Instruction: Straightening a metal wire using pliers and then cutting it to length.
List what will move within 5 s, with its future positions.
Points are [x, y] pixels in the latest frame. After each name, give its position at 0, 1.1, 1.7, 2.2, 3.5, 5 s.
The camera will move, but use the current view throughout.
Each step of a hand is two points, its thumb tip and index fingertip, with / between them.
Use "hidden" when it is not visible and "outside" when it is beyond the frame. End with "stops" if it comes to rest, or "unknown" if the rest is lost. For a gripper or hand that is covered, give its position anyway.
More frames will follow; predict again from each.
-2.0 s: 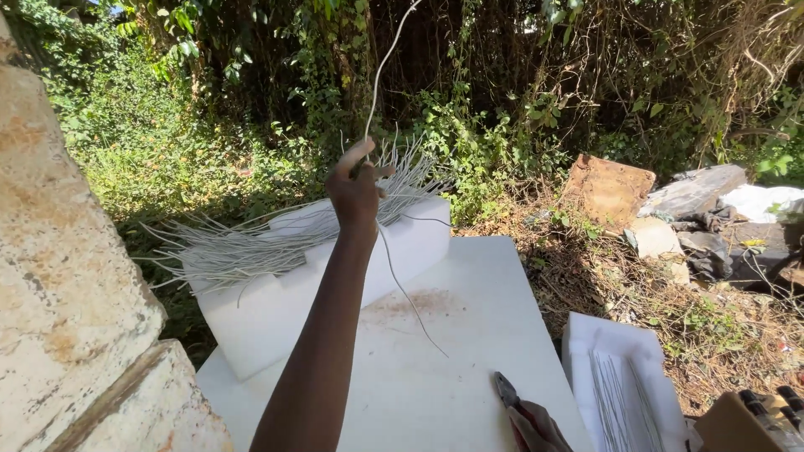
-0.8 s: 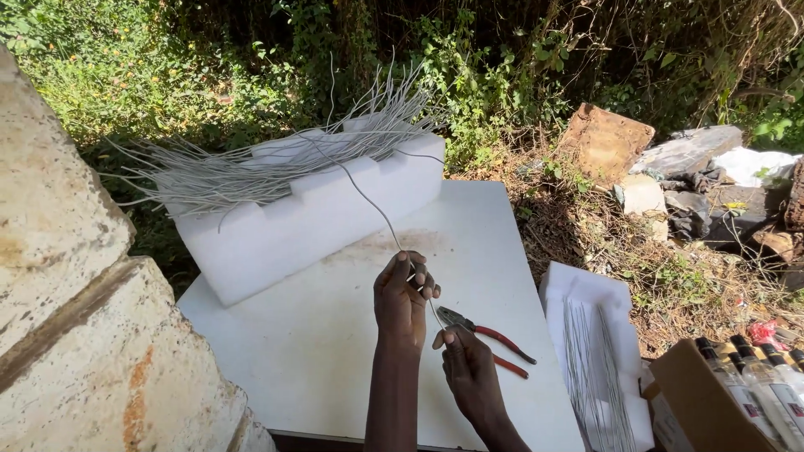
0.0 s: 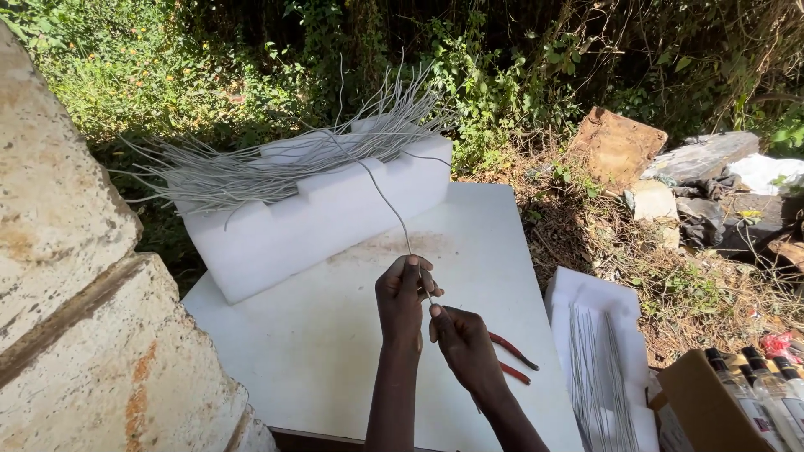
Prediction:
long grey metal wire: [404, 229] [416, 224] [418, 221] [397, 238] [342, 257] [391, 250]
left hand: [413, 256]/[430, 274] [424, 260]/[436, 284] [420, 259]/[440, 266] [411, 258]/[426, 266] [348, 256]/[369, 269] [398, 254]/[415, 270]
right hand: [432, 304]/[439, 344] [431, 317]/[445, 355] [443, 337]/[436, 372] [447, 337]/[444, 368] [450, 380]/[432, 377] [435, 351]/[435, 403]

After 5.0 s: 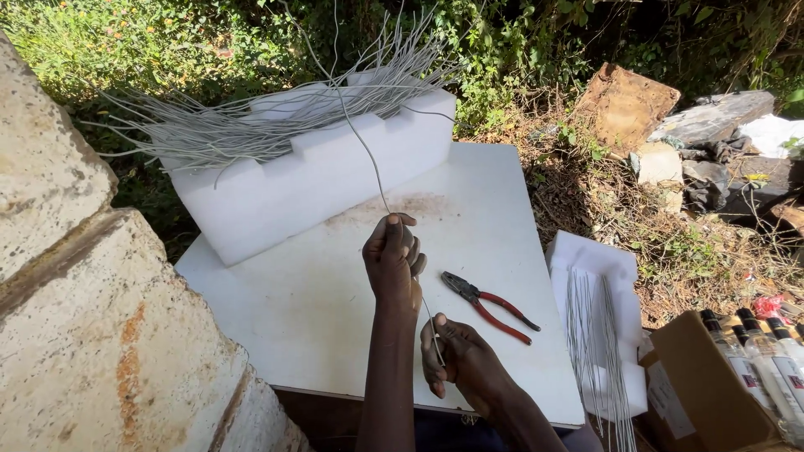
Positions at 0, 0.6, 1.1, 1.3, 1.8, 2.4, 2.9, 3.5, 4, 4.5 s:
long grey metal wire: [387, 208] [408, 211] [422, 214] [436, 218] [398, 219] [394, 223] [391, 221] [421, 229] [424, 232] [413, 239]
left hand: [395, 212]/[412, 229] [413, 215]/[426, 238] [430, 223]/[446, 237] [441, 228]/[457, 246] [399, 219]/[425, 242] [391, 217]/[407, 256] [392, 219]/[401, 199] [426, 228]/[427, 200] [428, 227]/[428, 201] [415, 226]/[417, 205]
right hand: [433, 311]/[433, 362] [425, 318]/[448, 352] [446, 307]/[423, 320] [457, 320]/[438, 330] [454, 326]/[444, 331] [448, 330]/[441, 337] [439, 315]/[433, 316] [447, 294]/[429, 290] [453, 299]/[438, 284] [453, 311]/[439, 297]

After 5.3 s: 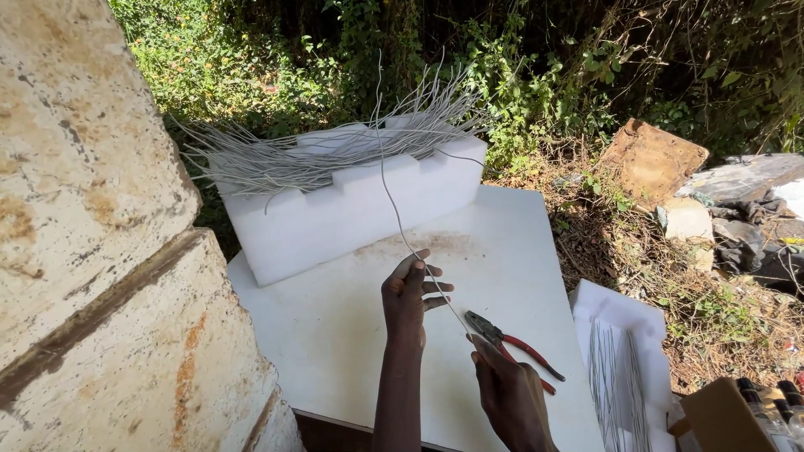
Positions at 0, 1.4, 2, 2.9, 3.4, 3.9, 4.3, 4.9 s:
long grey metal wire: [436, 284] [497, 293] [496, 291] [474, 279] [484, 281] [474, 299] [490, 308] [500, 321]
left hand: [420, 260]/[431, 252] [490, 274]/[491, 275] [491, 267]/[500, 280] [455, 250]/[484, 287] [458, 247]/[471, 283] [436, 254]/[460, 287] [420, 247]/[440, 250] [438, 254]/[450, 263]
right hand: [479, 361]/[471, 334] [489, 293]/[502, 319] [495, 290]/[497, 314] [499, 304]/[484, 303] [494, 295]/[506, 322] [483, 307]/[486, 327] [490, 310]/[494, 324] [481, 305]/[496, 336]

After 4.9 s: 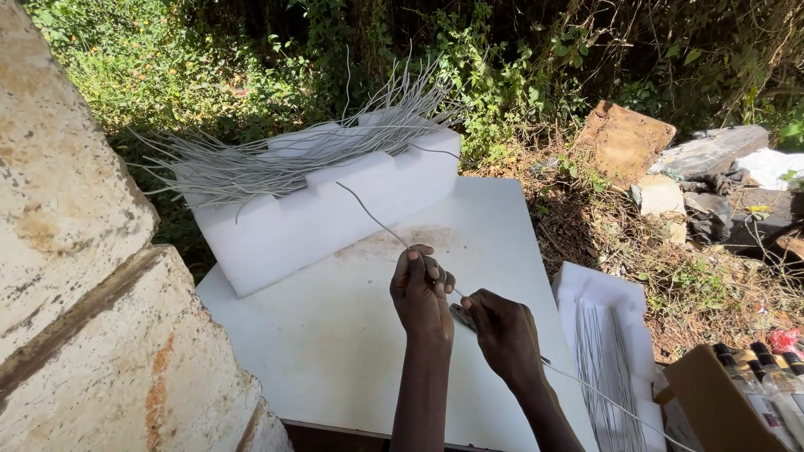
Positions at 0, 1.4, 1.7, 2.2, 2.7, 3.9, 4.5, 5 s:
long grey metal wire: [484, 311] [489, 316] [491, 315] [533, 322] [535, 347] [526, 360] [514, 355] [515, 361]
left hand: [417, 249]/[430, 257] [423, 264]/[442, 262] [425, 264]/[446, 260] [390, 254]/[413, 263] [407, 261]/[430, 272] [425, 253]/[460, 268] [411, 260]/[438, 276] [420, 253]/[440, 286]
right hand: [465, 297]/[481, 326] [489, 316]/[476, 317] [489, 313]/[471, 308] [497, 310]/[501, 325] [487, 326]/[482, 328] [479, 307]/[471, 292] [479, 327]/[449, 289] [472, 310]/[459, 295]

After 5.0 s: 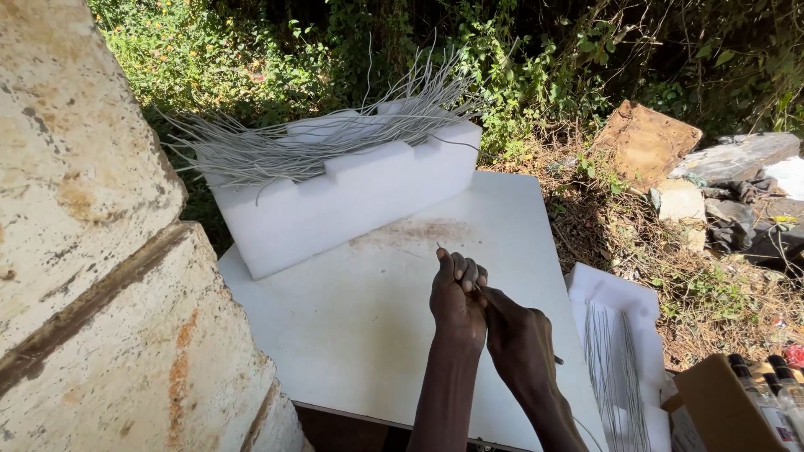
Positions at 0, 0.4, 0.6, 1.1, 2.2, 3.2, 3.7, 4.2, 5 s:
long grey metal wire: [530, 360] [534, 356] [544, 351] [549, 352] [558, 360] [556, 352] [543, 357] [538, 359] [552, 317]
left hand: [439, 245]/[458, 280] [437, 248]/[449, 281] [447, 242]/[465, 257] [415, 244]/[437, 265] [451, 246]/[476, 270] [482, 253]/[496, 251] [477, 253]/[486, 264] [471, 253]/[482, 266] [502, 256]/[520, 273]
right hand: [488, 306]/[476, 290] [482, 313]/[470, 289] [495, 299]/[497, 319] [490, 302]/[518, 340] [506, 316]/[513, 320] [510, 302]/[525, 324] [509, 315]/[501, 322] [506, 315]/[499, 323] [530, 301]/[531, 319]

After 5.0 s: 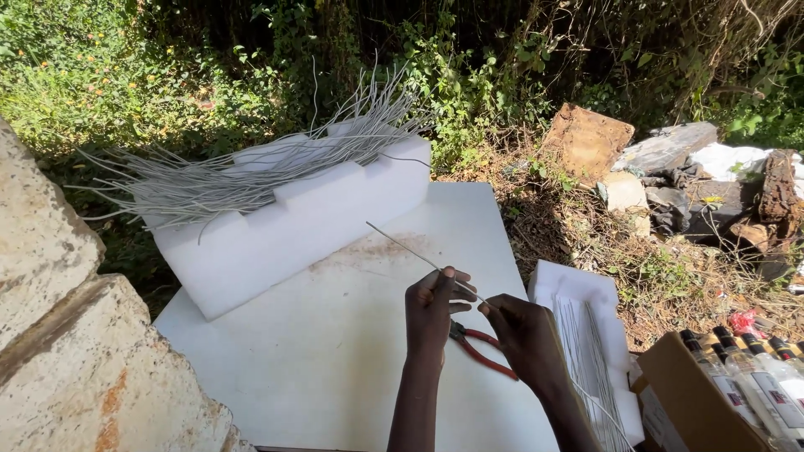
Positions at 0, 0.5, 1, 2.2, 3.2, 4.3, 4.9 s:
long grey metal wire: [505, 320] [494, 320] [484, 316] [490, 298] [466, 295] [445, 301] [460, 293]
left hand: [451, 267]/[471, 281] [438, 262]/[460, 289] [425, 259]/[444, 268] [486, 283]/[482, 291] [444, 265]/[459, 299] [398, 269]/[427, 286] [430, 265]/[456, 283]
right hand: [484, 306]/[487, 325] [477, 307]/[480, 328] [473, 309]/[472, 331] [486, 293]/[497, 327] [474, 304]/[477, 328] [458, 305]/[459, 330] [476, 308]/[474, 320]

